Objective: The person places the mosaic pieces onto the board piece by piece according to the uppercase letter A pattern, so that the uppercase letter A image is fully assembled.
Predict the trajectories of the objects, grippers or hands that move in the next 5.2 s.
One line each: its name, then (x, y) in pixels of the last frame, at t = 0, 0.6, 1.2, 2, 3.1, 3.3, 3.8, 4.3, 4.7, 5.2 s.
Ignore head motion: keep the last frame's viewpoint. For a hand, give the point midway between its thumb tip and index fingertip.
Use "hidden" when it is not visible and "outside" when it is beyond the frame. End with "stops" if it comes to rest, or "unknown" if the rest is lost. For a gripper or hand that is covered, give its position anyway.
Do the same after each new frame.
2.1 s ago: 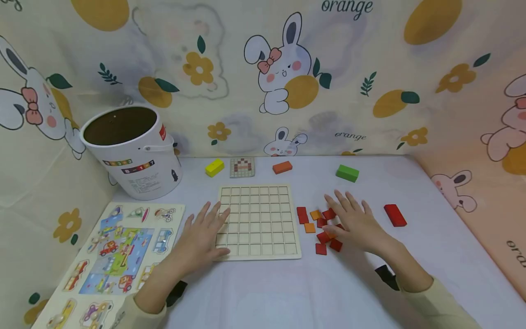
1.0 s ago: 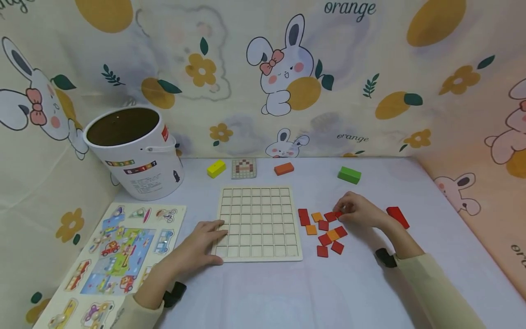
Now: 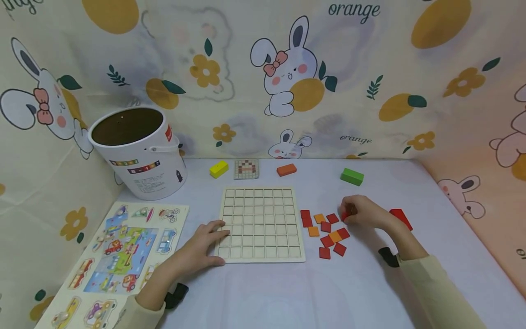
red square mosaic tile: (345, 217) (265, 190) (258, 193) stops
red square mosaic tile: (332, 218) (332, 218) (332, 218) (332, 219) (252, 198) stops
right hand: (344, 215) (272, 188) (261, 189) (334, 215) (257, 196) (252, 198) (253, 198) (289, 196) (339, 227) (345, 233)

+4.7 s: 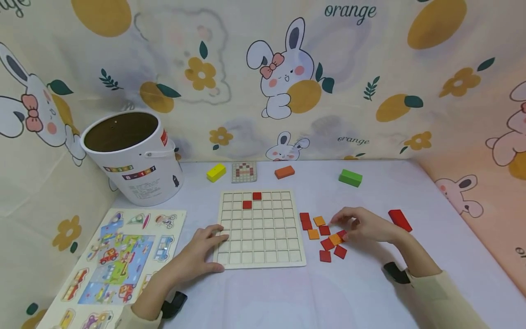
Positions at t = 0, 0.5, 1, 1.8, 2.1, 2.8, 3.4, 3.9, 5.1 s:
red square mosaic tile: (342, 235) (346, 235) (285, 202) (268, 203) stops
red square mosaic tile: (340, 252) (340, 252) (340, 252) (340, 252) (340, 252) (340, 252) (340, 252) (342, 256) (254, 214)
right hand: (339, 229) (344, 235) (289, 201) (270, 201) (271, 203) (279, 197) (340, 241) (343, 256) (259, 214)

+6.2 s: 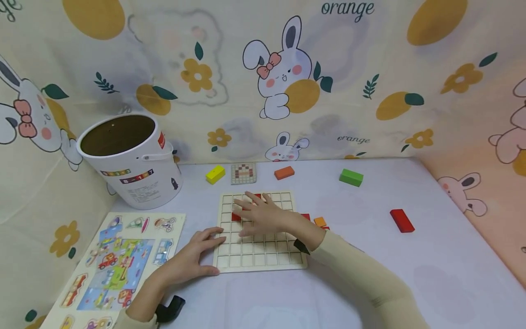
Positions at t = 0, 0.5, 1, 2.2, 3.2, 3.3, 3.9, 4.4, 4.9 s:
red square mosaic tile: (306, 217) (306, 217) (306, 218) (234, 224) stops
right hand: (241, 222) (282, 210) (306, 218) (237, 222) (251, 225) (258, 227) (338, 236) (329, 229) (330, 233)

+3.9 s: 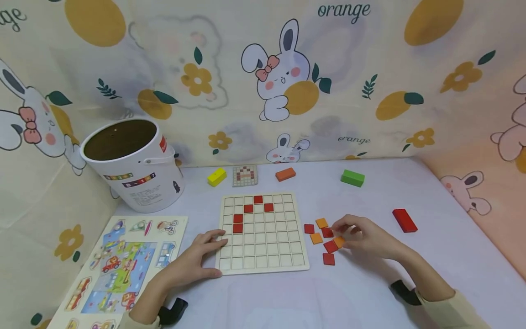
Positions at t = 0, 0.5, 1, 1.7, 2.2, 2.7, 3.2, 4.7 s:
red square mosaic tile: (327, 232) (327, 233) (328, 234) (300, 224) (238, 233) (239, 237) stops
right hand: (339, 237) (331, 230) (331, 234) (299, 221) (240, 232) (242, 234) (245, 257) (332, 248)

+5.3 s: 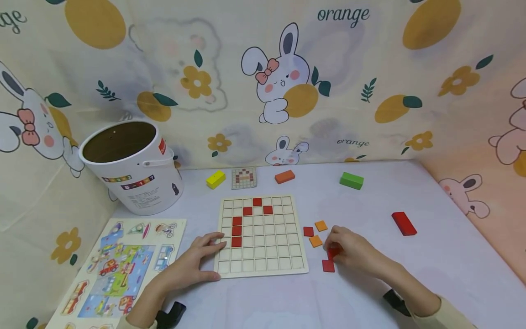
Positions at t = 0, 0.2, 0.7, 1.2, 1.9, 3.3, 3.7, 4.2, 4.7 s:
red square mosaic tile: (331, 253) (328, 245) (287, 209) (279, 218) stops
red square mosaic tile: (328, 266) (328, 266) (328, 266) (328, 266) (328, 266) (329, 269) (300, 233) (279, 226) (280, 228)
right hand: (333, 254) (328, 245) (291, 207) (283, 214) (295, 216) (329, 270) (302, 234) (282, 225) (284, 224)

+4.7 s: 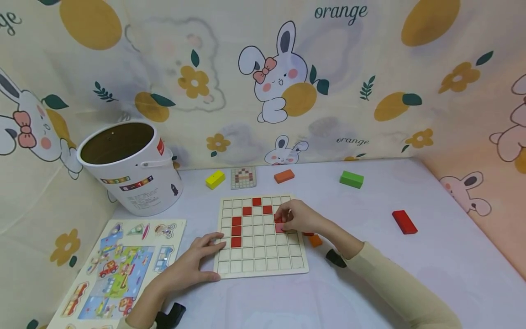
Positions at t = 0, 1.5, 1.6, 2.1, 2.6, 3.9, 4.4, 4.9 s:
red square mosaic tile: hidden (305, 229) (298, 233) (282, 238) stops
orange square mosaic tile: (340, 246) (340, 246) (340, 246) hidden hidden (330, 235) (255, 223) (247, 231)
right hand: (284, 224) (308, 229) (302, 231) (285, 237) (289, 234) (329, 237) (257, 225) (250, 229)

